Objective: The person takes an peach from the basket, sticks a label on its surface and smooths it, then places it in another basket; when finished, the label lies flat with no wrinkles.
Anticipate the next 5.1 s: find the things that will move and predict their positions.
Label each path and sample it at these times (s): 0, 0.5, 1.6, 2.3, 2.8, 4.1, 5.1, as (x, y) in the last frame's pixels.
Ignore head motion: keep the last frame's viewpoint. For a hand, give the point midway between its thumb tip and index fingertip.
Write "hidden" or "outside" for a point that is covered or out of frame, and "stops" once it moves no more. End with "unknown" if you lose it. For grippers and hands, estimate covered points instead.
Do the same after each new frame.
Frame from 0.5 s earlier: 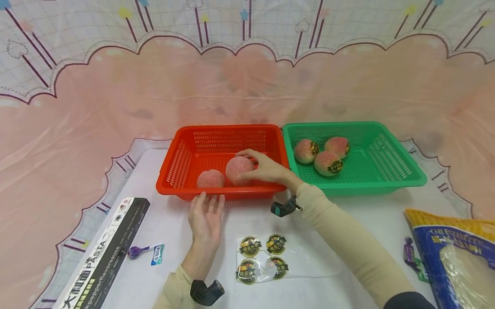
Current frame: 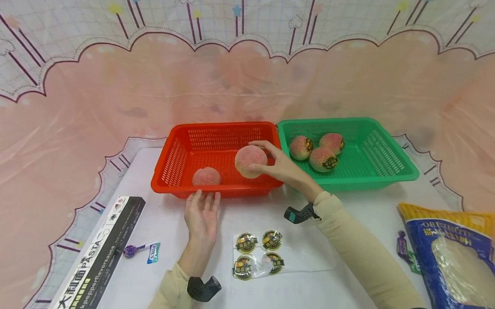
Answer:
pink peach: (251, 161) (268, 173) (285, 209) stops
round black and gold sticker: (271, 239) (271, 239) (271, 239) (271, 239) (272, 240) (276, 232) (290, 218)
left hand: (194, 188) (194, 188) (195, 189) (213, 193) (265, 230) (266, 227) (284, 206)
right hand: (245, 155) (263, 166) (282, 205) (284, 207) (297, 212) (293, 233) (293, 217)

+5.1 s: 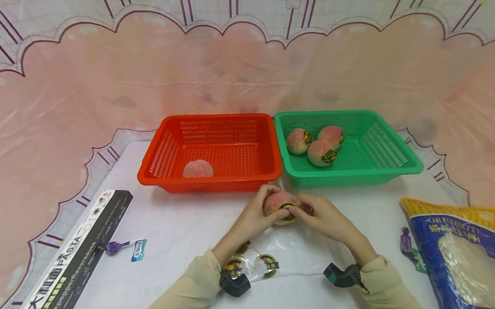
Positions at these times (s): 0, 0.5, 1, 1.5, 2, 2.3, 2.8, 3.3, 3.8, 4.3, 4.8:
pink peach: (279, 207) (278, 209) (275, 211) (276, 211) (277, 213) (276, 213) (277, 214) (276, 214) (285, 208) (307, 158) (313, 144)
round black and gold sticker: (285, 214) (283, 217) (279, 216) (280, 216) (279, 217) (278, 217) (277, 217) (278, 218) (291, 217) (315, 163) (324, 143)
left hand: (279, 201) (276, 205) (278, 208) (277, 208) (277, 206) (276, 202) (275, 200) (273, 202) (285, 200) (303, 147) (308, 131)
right hand: (288, 213) (290, 216) (276, 203) (280, 207) (279, 211) (275, 212) (273, 212) (280, 202) (362, 169) (370, 170) (369, 170)

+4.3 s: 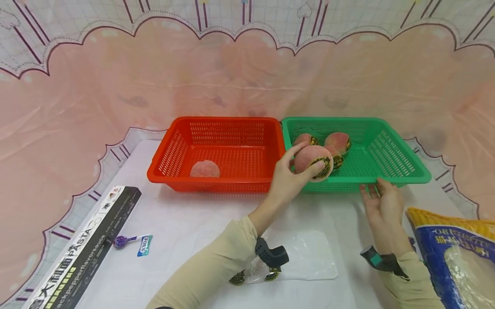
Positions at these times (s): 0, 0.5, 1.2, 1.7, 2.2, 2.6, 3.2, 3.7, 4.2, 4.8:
pink peach: (313, 163) (320, 149) (316, 160) (314, 167) stops
round black and gold sticker: (321, 168) (331, 148) hidden hidden (321, 173) stops
left hand: (310, 152) (315, 136) (323, 152) (317, 157) (316, 158) (314, 157) (318, 148) (280, 181) (212, 183) (203, 182)
right hand: (376, 177) (375, 178) (377, 177) (376, 178) (376, 177) (374, 177) (371, 178) (363, 183) (323, 158) (249, 144)

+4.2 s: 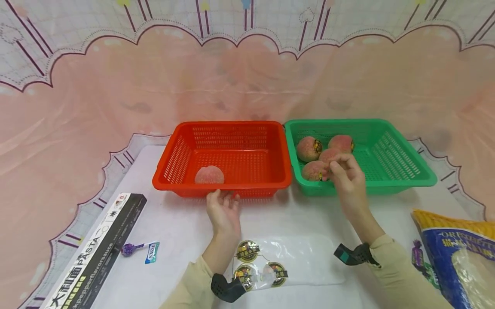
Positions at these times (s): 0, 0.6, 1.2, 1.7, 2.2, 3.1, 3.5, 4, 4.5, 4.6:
pink peach: (210, 176) (210, 176) (210, 176) (208, 177) (210, 171) (233, 156) (251, 157) (274, 167) (289, 182) (291, 184)
right hand: (327, 163) (253, 150) (213, 173) (201, 178) (203, 170) (228, 152) (247, 152) (273, 162) (290, 177) (291, 179)

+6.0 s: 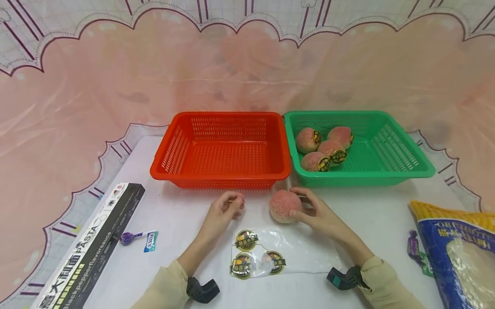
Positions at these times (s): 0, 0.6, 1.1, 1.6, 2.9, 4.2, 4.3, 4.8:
round black and gold sticker: (246, 240) (246, 240) (247, 237) (249, 225) (288, 213) stops
left hand: (239, 199) (253, 232) (246, 234) (244, 219) (277, 208) stops
right hand: (286, 202) (287, 205) (287, 204) (293, 199) (290, 215) (291, 207) (288, 201) (287, 204)

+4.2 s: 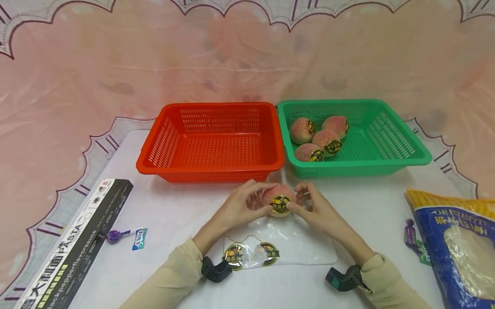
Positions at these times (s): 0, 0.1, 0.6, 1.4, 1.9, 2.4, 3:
pink peach: (278, 199) (278, 199) (278, 200) (278, 202) (288, 201) (354, 143) (366, 146)
round black and gold sticker: (281, 204) (281, 205) (282, 204) (277, 205) (285, 207) (350, 144) (369, 143)
left hand: (269, 198) (271, 198) (271, 202) (275, 202) (287, 197) (353, 136) (365, 140)
right hand: (285, 200) (282, 194) (281, 197) (285, 195) (368, 162) stops

